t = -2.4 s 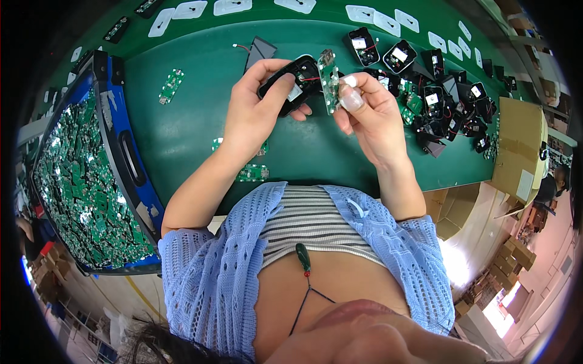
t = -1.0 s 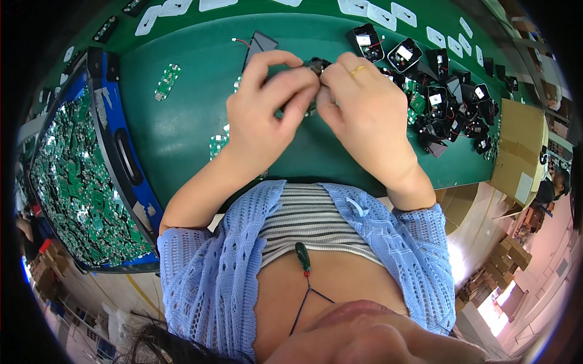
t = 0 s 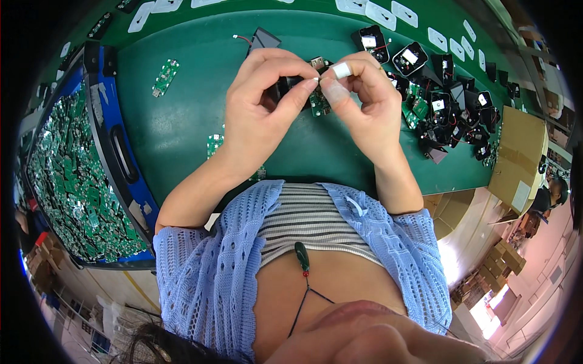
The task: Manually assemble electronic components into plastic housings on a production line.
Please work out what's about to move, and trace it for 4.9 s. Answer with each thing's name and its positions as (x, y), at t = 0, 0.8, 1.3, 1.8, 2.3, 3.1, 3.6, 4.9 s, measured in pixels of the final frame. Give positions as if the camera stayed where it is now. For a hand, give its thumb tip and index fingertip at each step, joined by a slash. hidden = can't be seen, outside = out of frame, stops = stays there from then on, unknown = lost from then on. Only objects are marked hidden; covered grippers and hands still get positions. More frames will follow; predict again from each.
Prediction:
black plastic housing: (287, 87) (278, 76) (281, 82) (284, 86) (282, 86) (292, 94) (285, 77) (308, 77)
green circuit board: (319, 89) (308, 74) (311, 78) (312, 79) (309, 76) (320, 80) (314, 65) (315, 81)
left hand: (310, 84)/(312, 73) (294, 82)/(287, 53) (291, 85)/(291, 57) (303, 93)/(301, 63) (302, 90)/(298, 59) (307, 92)/(313, 69) (298, 91)/(287, 42) (294, 88)/(299, 50)
right hand: (323, 86)/(330, 77) (327, 85)/(336, 71) (329, 88)/(333, 75) (328, 89)/(332, 75) (329, 89)/(331, 75) (325, 88)/(340, 79) (323, 71)/(340, 40) (324, 84)/(330, 75)

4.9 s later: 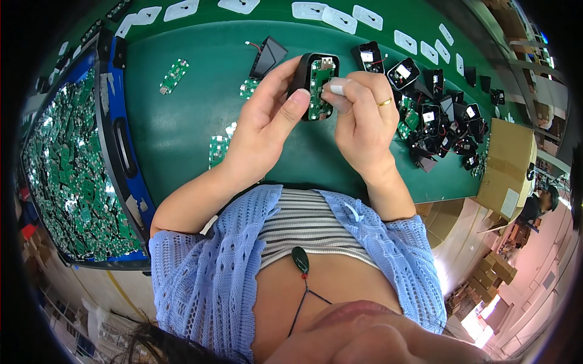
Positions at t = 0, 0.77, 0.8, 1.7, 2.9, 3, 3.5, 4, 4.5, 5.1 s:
black plastic housing: (314, 84) (313, 85) (314, 83) outside hidden hidden hidden hidden hidden hidden
green circuit board: (320, 88) (317, 75) (316, 76) outside hidden hidden hidden hidden hidden hidden
black plastic housing: hidden hidden hidden (455, 63) (211, 63) (217, 69) (260, 87) (262, 104) (272, 111) (277, 80)
green circuit board: hidden hidden hidden (256, 142) (256, 142) (258, 142) (297, 87) (281, 89) (295, 104) (300, 89)
left hand: (303, 92)/(307, 59) (303, 88)/(304, 60) (304, 85)/(304, 59) outside (206, 59)/(214, 46) (210, 63)/(218, 53) (255, 80)/(266, 76) (266, 88)/(276, 78) (289, 100)/(290, 87) (297, 96)/(305, 88)
right hand: (327, 92)/(335, 83) (320, 94)/(326, 83) (319, 95)/(325, 82) (451, 66)/(459, 61) (281, 137)/(257, 126) (278, 136)/(254, 127) (316, 101)/(324, 83) (304, 97)/(310, 83) (302, 109)/(299, 89) (321, 106)/(323, 91)

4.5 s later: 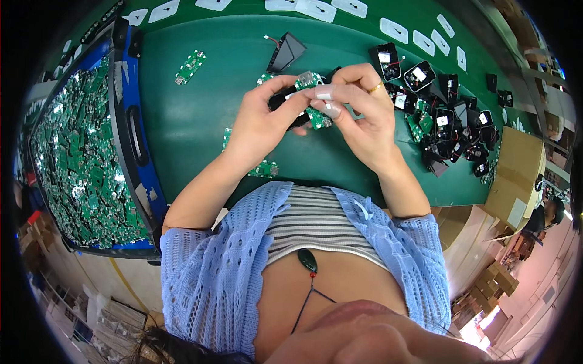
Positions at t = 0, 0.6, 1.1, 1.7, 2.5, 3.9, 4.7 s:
black plastic housing: (290, 106) (299, 75) (285, 90) (287, 86) (291, 91) (290, 75) (309, 86)
green circuit board: (313, 100) (320, 85) (313, 96) (313, 86) (313, 88) (316, 67) (311, 116)
left hand: (307, 96)/(308, 83) (316, 92)/(324, 84) (313, 84)/(313, 80) (311, 92)/(306, 59) (303, 100)/(310, 61) (310, 83)/(303, 51) (304, 92)/(301, 70)
right hand: (319, 105)/(318, 85) (339, 103)/(342, 88) (319, 103)/(329, 86) (333, 95)/(339, 85) (342, 113)/(334, 90) (327, 87)/(344, 58) (320, 122)/(319, 106)

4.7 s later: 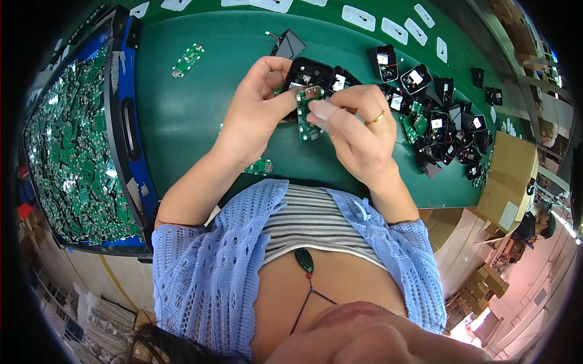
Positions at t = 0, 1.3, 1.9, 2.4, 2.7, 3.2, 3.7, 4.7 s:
black plastic housing: (308, 84) (331, 66) outside outside stops
green circuit board: (310, 113) (332, 62) outside outside stops
black plastic housing: hidden (490, 79) (471, 64) (439, 36) (255, 32) (199, 74) (221, 72) (298, 100)
green circuit board: hidden hidden (275, 84) (275, 84) (275, 84) (275, 84) (275, 82) (335, 72)
left hand: (303, 90)/(300, 68) (321, 66)/(315, 40) outside (398, 20)/(389, 5) (232, 27)/(236, 13) (203, 57)/(210, 54) (225, 63)/(234, 59) (288, 92)/(295, 84)
right hand: (318, 120)/(318, 104) (326, 87)/(343, 50) (465, 58)/(489, 63) (420, 53)/(433, 26) (323, 63)/(330, 38) (301, 44)/(294, 29) (286, 97)/(290, 77) (361, 79)/(361, 76)

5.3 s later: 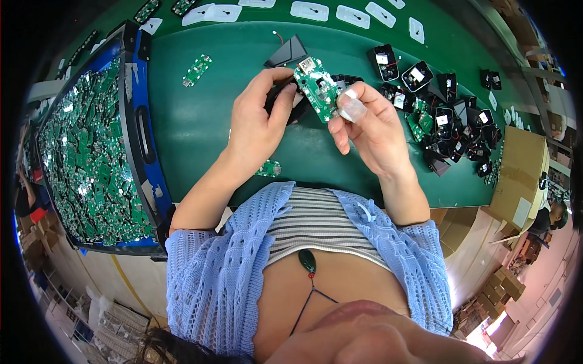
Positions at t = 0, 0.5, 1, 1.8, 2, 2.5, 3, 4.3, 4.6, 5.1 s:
black plastic housing: (288, 100) (298, 94) (296, 90) (294, 91) (293, 90) (292, 94) (302, 98) (295, 81) (302, 84) (301, 83)
green circuit board: (318, 89) (307, 96) (313, 98) (318, 98) (317, 93) (318, 94) (321, 94) (294, 111) (301, 112) (320, 89)
left hand: (289, 86)/(292, 78) (310, 94)/(306, 79) (309, 97)/(318, 88) (317, 101)/(314, 71) (313, 100)/(307, 71) (315, 101)/(314, 74) (310, 105)/(316, 80) (297, 85)/(301, 74) (301, 89)/(299, 74) (293, 90)/(296, 67)
right hand: (348, 98)/(343, 104) (331, 107)/(334, 102) (330, 101)/(337, 95) (333, 96)/(338, 87) (331, 101)/(336, 90) (334, 101)/(333, 91) (336, 105)/(333, 100) (308, 132)/(309, 109) (322, 123)/(307, 108) (321, 95)/(331, 86)

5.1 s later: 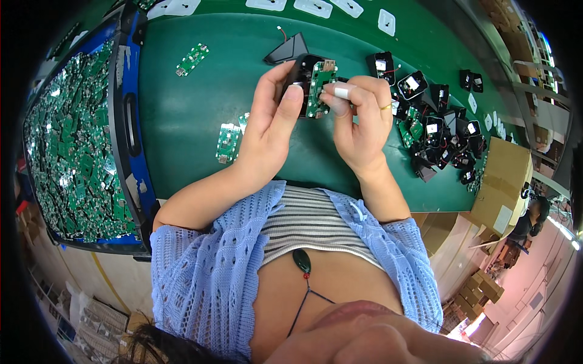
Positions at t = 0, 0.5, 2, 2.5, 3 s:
black plastic housing: (305, 82) (310, 87) outside hidden hidden
green circuit board: (320, 89) (319, 89) outside hidden hidden
black plastic housing: hidden hidden (427, 38) (291, 67) (224, 71)
green circuit board: (244, 122) (244, 122) (244, 122) (244, 122) (263, 133)
left hand: (297, 88)/(300, 66) (302, 99)/(300, 65) (382, 4)/outside (285, 64)/(297, 43) (219, 66)/(227, 55)
right hand: (323, 96)/(336, 88) (320, 94)/(330, 90) (428, 49)/(441, 37) (356, 62)/(369, 45) (277, 129)/(264, 118)

